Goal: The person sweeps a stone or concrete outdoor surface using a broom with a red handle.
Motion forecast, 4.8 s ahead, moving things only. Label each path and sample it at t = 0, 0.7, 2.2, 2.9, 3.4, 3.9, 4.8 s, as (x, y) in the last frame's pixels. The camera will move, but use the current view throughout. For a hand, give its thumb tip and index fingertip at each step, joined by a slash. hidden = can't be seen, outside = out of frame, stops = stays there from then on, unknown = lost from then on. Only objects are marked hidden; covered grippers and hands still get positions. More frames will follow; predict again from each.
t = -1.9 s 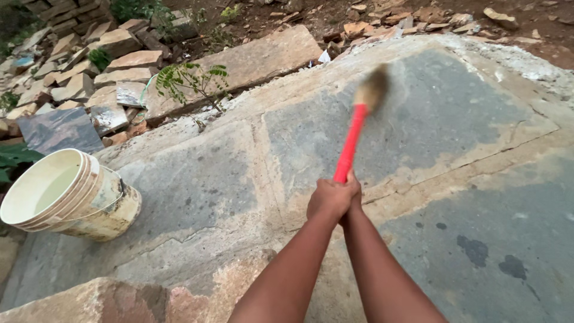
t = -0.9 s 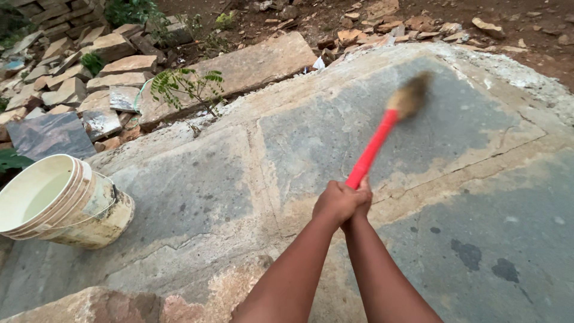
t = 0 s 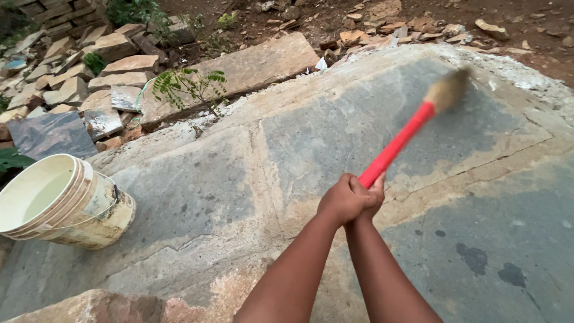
grass broom with red handle: (408, 132) (323, 134) (371, 128) (343, 139) (315, 168) (318, 134) (347, 139)
left hand: (375, 201)/(352, 179) (355, 202)/(321, 197) (359, 209)/(335, 194) (351, 202)/(325, 200) (318, 211)/(323, 222) (328, 160)/(325, 159) (348, 179)/(340, 193)
right hand: (352, 177)/(366, 165) (323, 193)/(334, 174) (332, 191)/(345, 178) (327, 205)/(344, 183) (310, 227)/(308, 220) (323, 174)/(318, 156) (352, 174)/(341, 182)

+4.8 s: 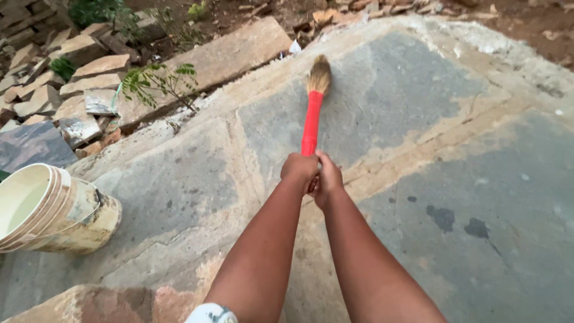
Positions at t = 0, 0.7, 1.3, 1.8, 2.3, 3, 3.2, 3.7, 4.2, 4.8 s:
grass broom with red handle: (312, 117) (316, 124) (319, 102) (392, 114) (292, 107) (367, 116) (327, 117) (304, 102) (371, 120) (286, 115)
left hand: (315, 154)/(311, 168) (344, 175)/(310, 172) (334, 159)/(307, 141) (306, 149)/(296, 145) (318, 154)/(291, 151) (335, 162)/(327, 159) (322, 162)/(314, 166) (320, 163)/(303, 158) (331, 169)/(323, 164) (307, 168)/(293, 166)
right hand: (320, 150)/(311, 158) (302, 177)/(311, 173) (309, 156)/(317, 148) (348, 153)/(363, 143) (297, 161)/(300, 149) (342, 154)/(329, 156) (327, 154)/(316, 162) (303, 162)/(305, 153) (351, 160)/(331, 164) (308, 154)/(298, 166)

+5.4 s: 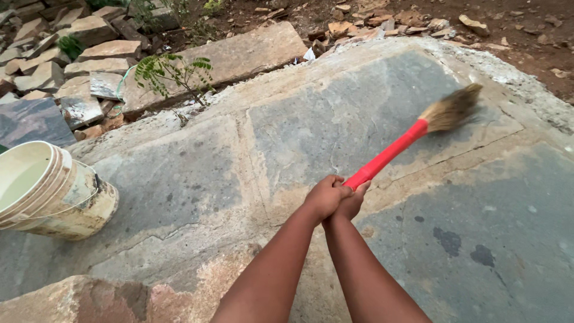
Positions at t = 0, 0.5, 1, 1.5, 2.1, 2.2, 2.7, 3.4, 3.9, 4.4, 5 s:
grass broom with red handle: (399, 145) (310, 131) (387, 121) (353, 135) (341, 112) (367, 114) (376, 139) (345, 115) (432, 156) (320, 124) (442, 150)
left hand: (350, 191)/(341, 179) (330, 182)/(311, 178) (348, 184)/(337, 170) (341, 189)/(327, 181) (336, 190)/(323, 173) (342, 191)/(331, 174) (343, 195)/(329, 184) (338, 188)/(323, 175) (362, 193)/(353, 179) (341, 178)/(320, 174) (362, 193)/(355, 185)
right hand: (371, 184)/(349, 182) (326, 166)/(315, 176) (350, 172)/(353, 171) (351, 177)/(333, 183) (320, 180)/(328, 170) (327, 178)/(340, 170) (337, 185)/(343, 181) (326, 177)/(335, 167) (365, 181)/(386, 184) (338, 165)/(326, 171) (356, 183)/(385, 185)

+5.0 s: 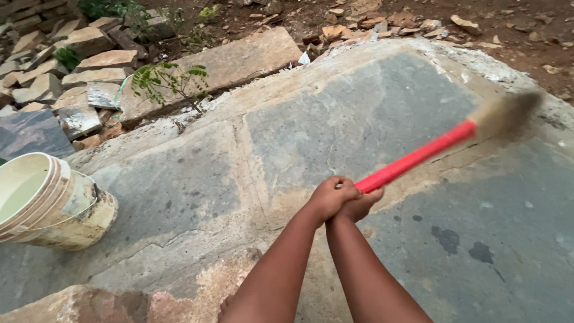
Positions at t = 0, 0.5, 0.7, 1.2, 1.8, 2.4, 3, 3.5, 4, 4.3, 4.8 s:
grass broom with red handle: (435, 148) (396, 133) (336, 126) (385, 118) (432, 135) (308, 117) (414, 140) (320, 135) (352, 122) (380, 144) (288, 134)
left hand: (358, 193)/(351, 185) (363, 175)/(350, 177) (352, 173)/(337, 177) (379, 178)/(366, 172) (378, 180)/(363, 173) (337, 170)/(305, 166) (357, 185)/(347, 171) (327, 186)/(316, 191) (326, 191)/(317, 180) (332, 198)/(324, 189) (314, 188)/(299, 182)
right hand: (352, 183)/(381, 185) (372, 167)/(362, 172) (343, 170)/(339, 168) (367, 166)/(372, 160) (388, 168)/(404, 162) (313, 174)/(323, 156) (357, 172)/(360, 159) (322, 175)/(313, 183) (309, 183)/(330, 168) (354, 189)/(331, 185) (287, 187)/(291, 168)

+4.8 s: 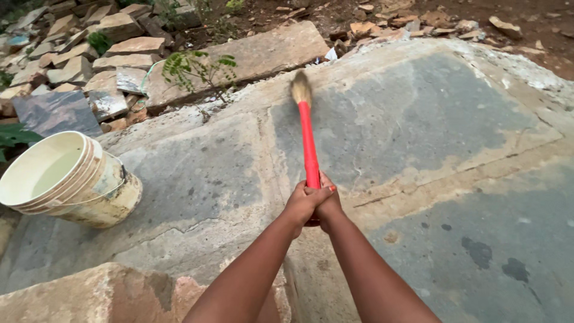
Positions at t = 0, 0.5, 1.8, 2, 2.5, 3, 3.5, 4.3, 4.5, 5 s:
grass broom with red handle: (308, 132) (381, 138) (372, 146) (330, 137) (272, 141) (338, 133) (436, 168) (355, 138) (308, 123) (394, 134)
left hand: (331, 188)/(316, 181) (341, 200)/(333, 187) (340, 203)/(333, 194) (323, 194)/(316, 195) (307, 187)/(292, 188) (334, 197)/(323, 183) (354, 207)/(355, 195) (336, 198)/(317, 197) (333, 189)/(309, 187) (346, 199)/(336, 187)
right hand: (303, 185)/(308, 166) (349, 187)/(334, 183) (355, 191)/(331, 191) (330, 178)/(313, 188) (288, 192)/(289, 173) (315, 189)/(322, 179) (355, 197)/(362, 196) (318, 189)/(309, 198) (307, 187)/(307, 190) (331, 189)/(339, 192)

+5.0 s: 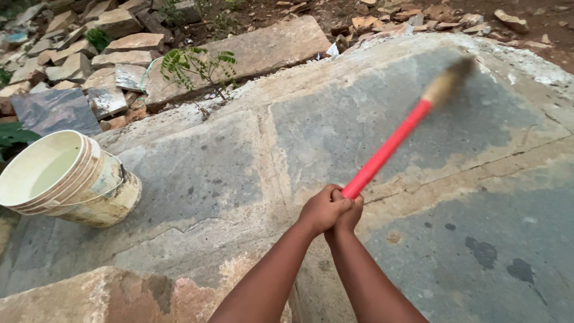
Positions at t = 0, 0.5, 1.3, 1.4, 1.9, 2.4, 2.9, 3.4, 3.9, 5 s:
grass broom with red handle: (401, 135) (355, 140) (422, 148) (415, 145) (319, 122) (405, 142) (341, 139) (361, 138) (349, 143) (337, 136)
left hand: (351, 202)/(341, 189) (338, 200)/(332, 206) (366, 190)/(356, 178) (364, 190)/(355, 184) (353, 178)/(331, 179) (355, 192)/(347, 187) (344, 201)/(338, 211) (364, 201)/(341, 201) (347, 208)/(319, 193) (347, 195)/(336, 193)
right hand: (335, 191)/(343, 194) (339, 195)/(329, 204) (362, 179)/(359, 182) (374, 183)/(362, 184) (324, 178)/(325, 169) (365, 182)/(350, 179) (338, 193)/(324, 207) (338, 194)/(334, 199) (344, 193)/(328, 198) (341, 185)/(330, 189)

